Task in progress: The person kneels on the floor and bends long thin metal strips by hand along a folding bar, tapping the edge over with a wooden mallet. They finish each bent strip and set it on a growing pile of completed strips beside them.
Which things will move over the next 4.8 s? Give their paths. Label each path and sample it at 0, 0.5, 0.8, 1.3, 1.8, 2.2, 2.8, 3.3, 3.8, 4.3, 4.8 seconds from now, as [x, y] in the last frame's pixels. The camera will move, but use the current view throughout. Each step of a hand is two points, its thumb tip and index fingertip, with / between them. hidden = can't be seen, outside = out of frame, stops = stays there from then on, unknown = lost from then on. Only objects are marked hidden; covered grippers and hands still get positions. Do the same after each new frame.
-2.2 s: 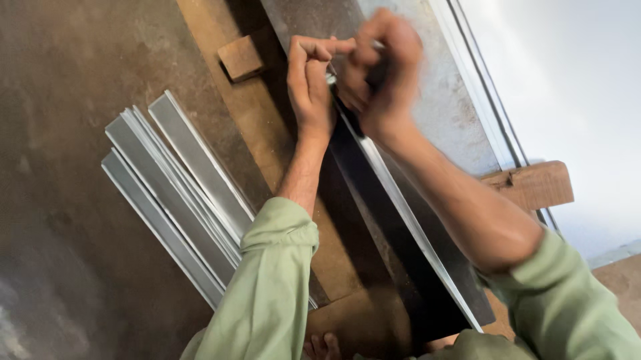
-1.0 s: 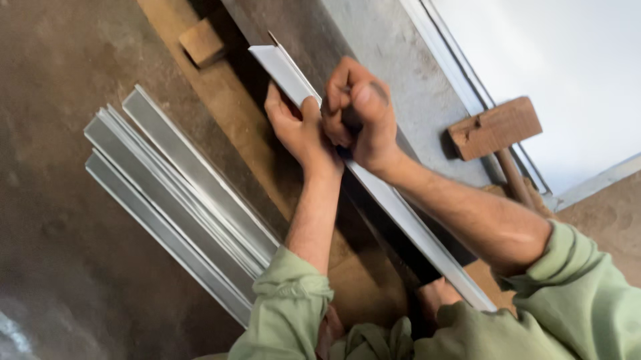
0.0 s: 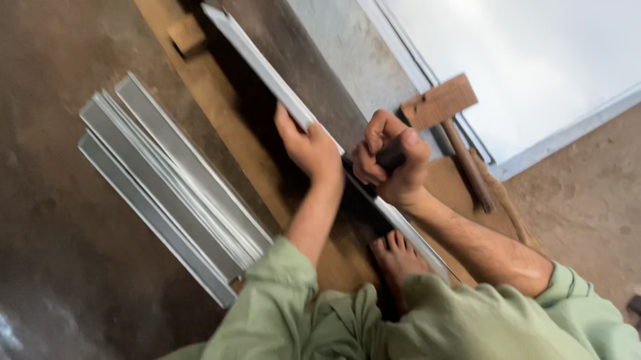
long folded metal strip: [325, 143] [292, 125] [292, 131] [322, 176] [327, 177] [326, 178] [361, 166] [365, 142] [342, 128] stops
wide steel chisel: [373, 168] [388, 199] [435, 211] [517, 219] stops
wooden mallet: [448, 122] [448, 122] [448, 122] [448, 122] [448, 122] [448, 122] [451, 115] [378, 10] outside outside outside
left hand: [307, 118]/[279, 92] [256, 83]/[231, 59] [266, 105]/[230, 91] [262, 106]/[205, 119] [224, 67]/[220, 74] [222, 66]/[219, 75] [287, 76]/[255, 58] [312, 68]/[268, 0] [308, 85]/outside stops
right hand: [410, 142]/[378, 155] [428, 178]/[393, 185] [470, 213]/[437, 210] [446, 247]/[452, 243] [446, 253]/[456, 260] [449, 244]/[463, 256] [461, 164]/[481, 156] [403, 66]/[403, 44] outside outside [348, 25]/outside

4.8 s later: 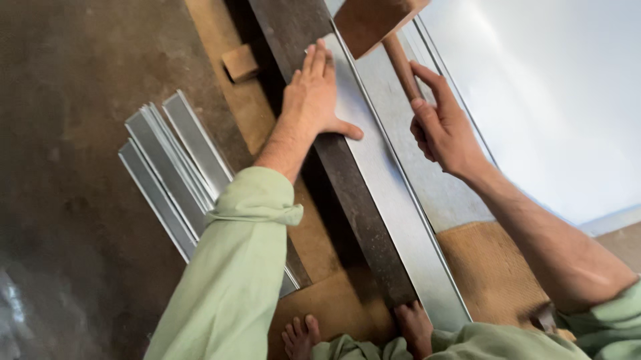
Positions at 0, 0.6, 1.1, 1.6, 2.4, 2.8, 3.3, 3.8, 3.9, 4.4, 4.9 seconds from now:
long folded metal strip: [387, 186] [390, 197] [381, 175] [363, 142] [368, 162] [360, 168] [358, 152] [357, 153] [358, 153] [354, 152] [352, 152]
wooden mallet: [389, 38] [411, 118] [420, 168] [456, 243] [493, 234] stops
left hand: [355, 142]/[324, 48] [357, 140]/[326, 57] [380, 195]/[346, 115] [360, 159]/[318, 81] [434, 253]/[387, 195] [430, 265]/[382, 213] [395, 190]/[353, 160] [332, 79]/[307, 72] [333, 79]/[306, 71] [324, 79]/[301, 73] [323, 81]/[304, 73]
right hand: [416, 100]/[410, 68] [450, 183]/[442, 149] [467, 245]/[464, 203] [498, 310]/[495, 267] [449, 294]/[447, 277] [440, 296]/[438, 288] [438, 291]/[437, 278] [432, 285]/[432, 267] [430, 287]/[430, 267] [433, 292]/[431, 269] [438, 294]/[447, 251]

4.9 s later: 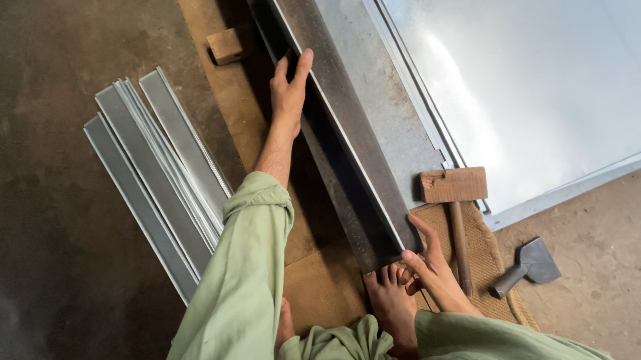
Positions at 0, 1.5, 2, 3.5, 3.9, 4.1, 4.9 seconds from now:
long folded metal strip: [333, 118] [329, 188] [229, 139] [107, 269] stops
long folded metal strip: [140, 215] [140, 215] [140, 215] [258, 150] [321, 138] [314, 140] [300, 125]
thin metal wire rod: hidden hidden hidden hidden [356, 139] [341, 157] [348, 165]
left hand: [307, 57]/[288, 57] [278, 102]/[235, 103] [226, 111]/[221, 114] [273, 126]/[255, 109] [334, 139]/[311, 124] [368, 170]/[328, 144] [350, 149]/[324, 124]
right hand: [407, 257]/[414, 222] [438, 278]/[454, 296] [398, 250]/[408, 244] [463, 222]/[466, 199] [392, 234]/[394, 214] [385, 240]/[384, 224] [457, 244]/[465, 244]

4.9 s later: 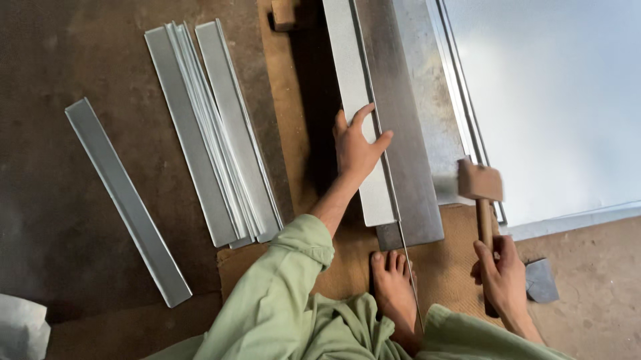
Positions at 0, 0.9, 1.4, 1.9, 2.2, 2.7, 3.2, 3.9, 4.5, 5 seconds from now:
long folded metal strip: [359, 95] [359, 102] [360, 115] [359, 122] [360, 115] [362, 122] [363, 127] [365, 110] [359, 109] [359, 109]
wooden mallet: [483, 200] [442, 231] [420, 207] [432, 226] [424, 210] [424, 223] [447, 197] [408, 178] stops
thin metal wire rod: [385, 150] [387, 167] [385, 171] [386, 173] [383, 163] [386, 171] [391, 175] [387, 141] [378, 116] [378, 116]
left hand: [390, 135]/[372, 106] [389, 132]/[372, 101] [387, 132]/[372, 101] [386, 132]/[371, 102] [387, 134]/[371, 103] [387, 134]/[372, 103] [395, 149]/[375, 118] [392, 55]/[382, 40] outside [400, 82]/[395, 81]
right hand: [474, 244]/[481, 248] [456, 279]/[453, 244] [448, 271]/[445, 234] [451, 276]/[448, 243] [448, 274]/[449, 241] [448, 285]/[451, 252] [458, 265]/[463, 232] [383, 229]/[378, 208] [347, 243]/[350, 239] outside

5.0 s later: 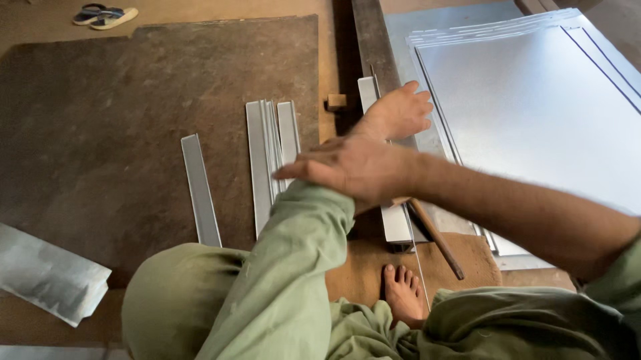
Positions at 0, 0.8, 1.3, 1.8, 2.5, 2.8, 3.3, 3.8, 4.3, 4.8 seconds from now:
long folded metal strip: [384, 160] [384, 160] [384, 160] [384, 160] [377, 169] [381, 184] [386, 188] [384, 184] stops
wooden mallet: [413, 205] [413, 205] [413, 205] [413, 205] [517, 152] [453, 136] [398, 120] [402, 94] [403, 108] [405, 106]
thin metal wire rod: [409, 222] [409, 222] [409, 222] [409, 222] [388, 175] [392, 187] stops
left hand: [403, 122]/[400, 122] [397, 145]/[398, 124] [536, 309]/outside [558, 308]/outside [386, 151]/[374, 136] [391, 163]/[379, 147] [398, 163]/[386, 143] stops
right hand: [328, 226]/[277, 178] [287, 292]/[258, 288] [396, 105]/[384, 98] unknown

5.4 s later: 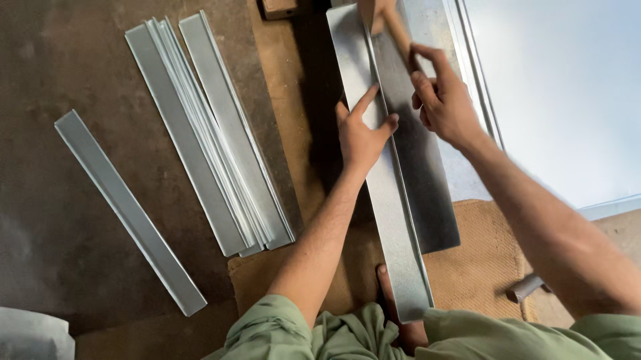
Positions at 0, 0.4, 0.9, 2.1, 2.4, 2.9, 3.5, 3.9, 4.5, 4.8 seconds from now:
long folded metal strip: [382, 165] [388, 162] [385, 151] [389, 173] [387, 158] [381, 119] [385, 123] [388, 136] [398, 131] [405, 127]
wooden mallet: [389, 18] [408, 64] [442, 111] [427, 29] [438, 33] [414, 80] [424, 123] [425, 111] [475, 113] [469, 79]
thin metal wire rod: [399, 170] [406, 168] [403, 157] [406, 178] [405, 165] [401, 134] [405, 141] [407, 150] [416, 143] [425, 140]
left hand: [397, 122]/[374, 86] [424, 200]/[403, 160] [419, 192]/[401, 153] [419, 206]/[401, 166] [419, 183]/[398, 143] [428, 219]/[406, 180] [429, 225]/[409, 185] [434, 243]/[413, 203] [393, 129]/[383, 45] [403, 123]/[390, 33]
right hand: [422, 81]/[420, 51] [444, 134]/[441, 99] [462, 181]/[463, 141] [435, 100]/[438, 67] [445, 108]/[446, 78] [458, 151]/[455, 117] [459, 200]/[459, 161] [458, 194]/[461, 160] [485, 188]/[488, 156] [488, 164]/[484, 136]

